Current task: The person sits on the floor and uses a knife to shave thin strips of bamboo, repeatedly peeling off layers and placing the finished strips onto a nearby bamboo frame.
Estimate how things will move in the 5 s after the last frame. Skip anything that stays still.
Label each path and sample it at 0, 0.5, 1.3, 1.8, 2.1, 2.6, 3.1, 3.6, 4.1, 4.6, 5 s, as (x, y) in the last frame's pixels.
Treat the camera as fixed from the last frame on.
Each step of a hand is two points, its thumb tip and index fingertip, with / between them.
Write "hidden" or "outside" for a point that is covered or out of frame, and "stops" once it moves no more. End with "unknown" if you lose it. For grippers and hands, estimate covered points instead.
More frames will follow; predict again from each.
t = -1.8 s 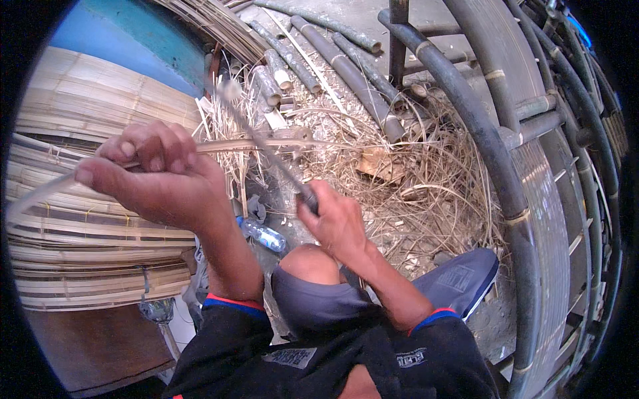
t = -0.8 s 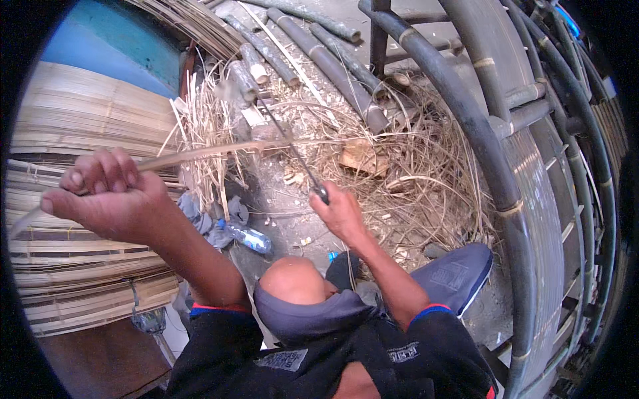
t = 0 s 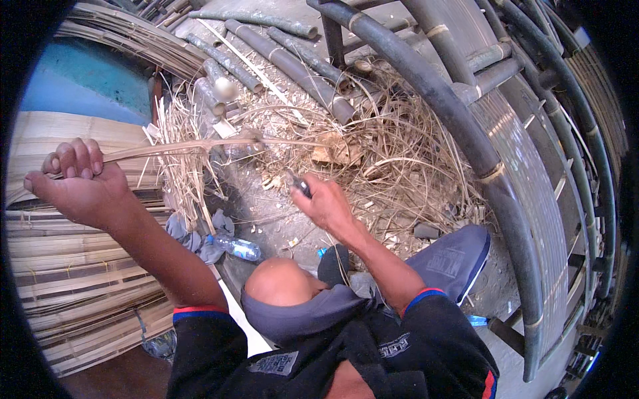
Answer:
long knife with dark handle: (282, 168) (335, 153) (290, 152) (226, 139) (176, 127) (209, 185) (226, 169) (263, 148) (281, 159) (300, 153) (311, 154)
long thin bamboo strip: (135, 153) (140, 143) (96, 175) (81, 165) (78, 172) (106, 182) (106, 180) (110, 191) (161, 170) (169, 162) (174, 159)
left hand: (28, 176)/(59, 165) (33, 161)/(63, 150) (43, 150)/(70, 160) (54, 123)/(96, 114) (59, 124)/(89, 125) (51, 163)/(90, 142) (42, 175)/(77, 155) (47, 176)/(73, 159) (58, 172)/(106, 178) (79, 161)/(105, 140) (73, 166)/(96, 151)
right hand: (294, 192)/(306, 192) (343, 179)/(349, 182) (316, 207)/(323, 204) (253, 205)/(265, 196) (231, 227)/(241, 196) (235, 223)/(246, 208) (243, 218)/(253, 203) (283, 185)/(292, 193) (299, 196)/(313, 197) (310, 186)/(318, 184) (316, 186)/(321, 193)

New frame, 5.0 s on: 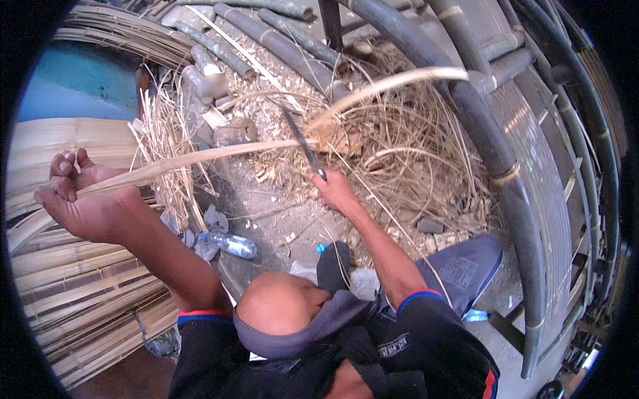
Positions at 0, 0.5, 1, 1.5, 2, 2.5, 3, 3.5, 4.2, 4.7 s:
long knife with dark handle: (304, 146) (270, 167) (336, 161) (331, 158) (181, 183) (216, 171) (338, 165) (248, 194) (341, 161) (348, 163)
long thin bamboo strip: (145, 174) (143, 179) (143, 166) (127, 164) (121, 196) (124, 198) (126, 190) (142, 209) (136, 186) (111, 193)
left hand: (41, 202)/(60, 180) (40, 211)/(58, 187) (39, 189)/(63, 164) (36, 174)/(69, 155) (39, 240)/(70, 196) (38, 253)/(73, 210) (45, 228)/(70, 191) (50, 246)/(89, 213) (51, 215)/(84, 200) (58, 205)/(80, 198)
right hand: (311, 181)/(317, 188) (293, 192)/(302, 184) (333, 179)/(340, 183) (339, 189)/(348, 192) (250, 229)/(258, 212) (267, 216)/(276, 206) (342, 182)/(350, 184) (264, 223)/(274, 209) (344, 179)/(352, 178) (352, 186)/(362, 184)

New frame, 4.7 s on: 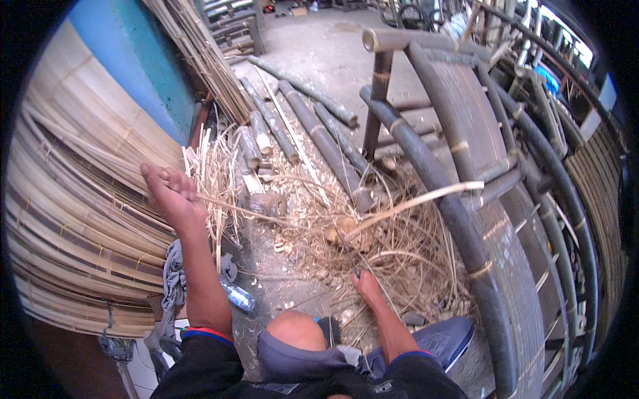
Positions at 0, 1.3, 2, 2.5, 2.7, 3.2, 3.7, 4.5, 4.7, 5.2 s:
long knife with dark handle: (354, 257) (384, 276) (342, 258) (256, 219) (278, 211) (312, 226) (328, 235) (300, 236) (346, 251) (345, 252)
long thin bamboo strip: (195, 195) (370, 176) (206, 137) (193, 184) (191, 183) (196, 179) (229, 190) (227, 180) (240, 173) (229, 175)
left hand: (141, 167)/(164, 179) (387, 183)/(376, 175) (152, 89)/(180, 91) (107, 149)/(147, 152) (105, 148)/(144, 154) (104, 142)/(141, 143) (157, 149)/(187, 159) (156, 123)/(175, 143) (171, 112)/(193, 132) (151, 125)/(185, 147)
right hand: (353, 276)/(361, 277) (383, 315)/(388, 321) (362, 310)/(366, 303) (268, 266)/(277, 257) (286, 255)/(295, 253) (313, 253)/(319, 258) (330, 269)/(335, 274) (322, 270)/(329, 269) (343, 270)/(348, 271) (345, 267)/(351, 269)

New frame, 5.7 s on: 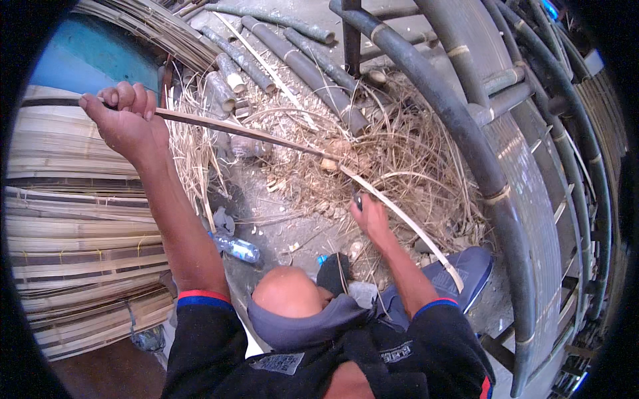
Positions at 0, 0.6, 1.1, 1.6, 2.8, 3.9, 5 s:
long knife with dark handle: (353, 188) (298, 160) (278, 134) (347, 183) (261, 168) (329, 165) (331, 164)
long thin bamboo strip: (170, 115) (159, 85) (174, 88) (181, 92) (142, 160) (182, 150) (116, 129)
left hand: (83, 95)/(117, 97) (100, 73)/(140, 62) (97, 61)/(140, 70) (96, 63)/(135, 72) (86, 158)/(131, 166) (69, 169)/(116, 158) (63, 136)/(96, 117)
right hand: (355, 205)/(363, 205) (332, 210)/(344, 201) (328, 193)/(336, 182) (349, 202)/(358, 207) (273, 210)/(279, 198) (335, 202)/(342, 203) (345, 203)/(352, 205)

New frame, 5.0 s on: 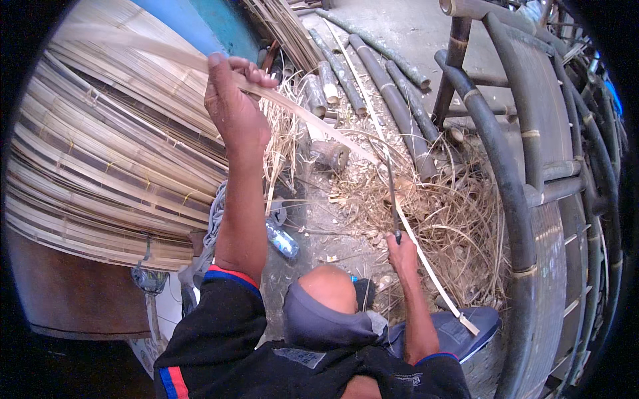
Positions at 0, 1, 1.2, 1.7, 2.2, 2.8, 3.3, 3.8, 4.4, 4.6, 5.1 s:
long knife with dark handle: (392, 198) (285, 155) (313, 161) (348, 187) (380, 179) (322, 160) (368, 191) (331, 179) (352, 194) (362, 176) (366, 180)
long thin bamboo strip: (245, 87) (256, 132) (261, 132) (259, 133) (262, 139) (288, 136) (273, 125) (296, 156) (301, 156) (295, 156) (304, 151)
left hand: (191, 65)/(229, 67) (132, 101)/(191, 111) (137, 93)/(197, 113) (126, 100)/(188, 113) (163, 124)/(209, 129) (215, 94)/(253, 121) (231, 79)/(258, 115) (271, 128)/(294, 152) (241, 133)/(267, 146) (232, 124)/(257, 139) (242, 112)/(271, 137)
right hand: (393, 236)/(397, 240) (320, 230)/(330, 211) (331, 225)/(343, 213) (352, 215)/(359, 213) (379, 212)/(384, 220) (341, 212)/(349, 207) (367, 228)/(372, 236) (337, 221)/(349, 214) (357, 213)/(362, 215) (361, 209)/(365, 212) (367, 208)/(373, 213)

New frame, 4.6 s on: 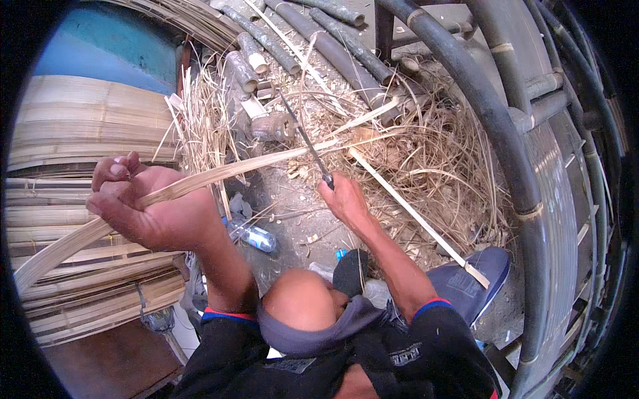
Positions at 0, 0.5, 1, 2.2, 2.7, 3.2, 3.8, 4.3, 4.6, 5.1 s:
long knife with dark handle: (308, 143) (315, 144) (308, 159) (361, 144) (344, 166) (378, 170) (353, 162) (379, 168) (324, 183) (338, 171)
long thin bamboo strip: (180, 188) (200, 165) (215, 163) (218, 127) (209, 143) (206, 128) (208, 146) (211, 132) (222, 142) (210, 144)
left hand: (89, 204)/(128, 193) (111, 164)/(156, 168) (104, 170)/(161, 163) (115, 110)/(159, 101) (106, 136)/(148, 125) (107, 130)/(147, 110) (94, 166)/(149, 152) (99, 152)/(148, 130) (107, 163)/(157, 138) (103, 164)/(152, 149)
right hand: (318, 180)/(325, 180) (326, 175)/(335, 177) (333, 184)/(341, 182) (368, 175)/(376, 174) (353, 187)/(360, 185) (377, 197)/(385, 199) (352, 182)/(360, 186) (378, 190)/(385, 192) (328, 204)/(337, 198) (342, 190)/(352, 189)

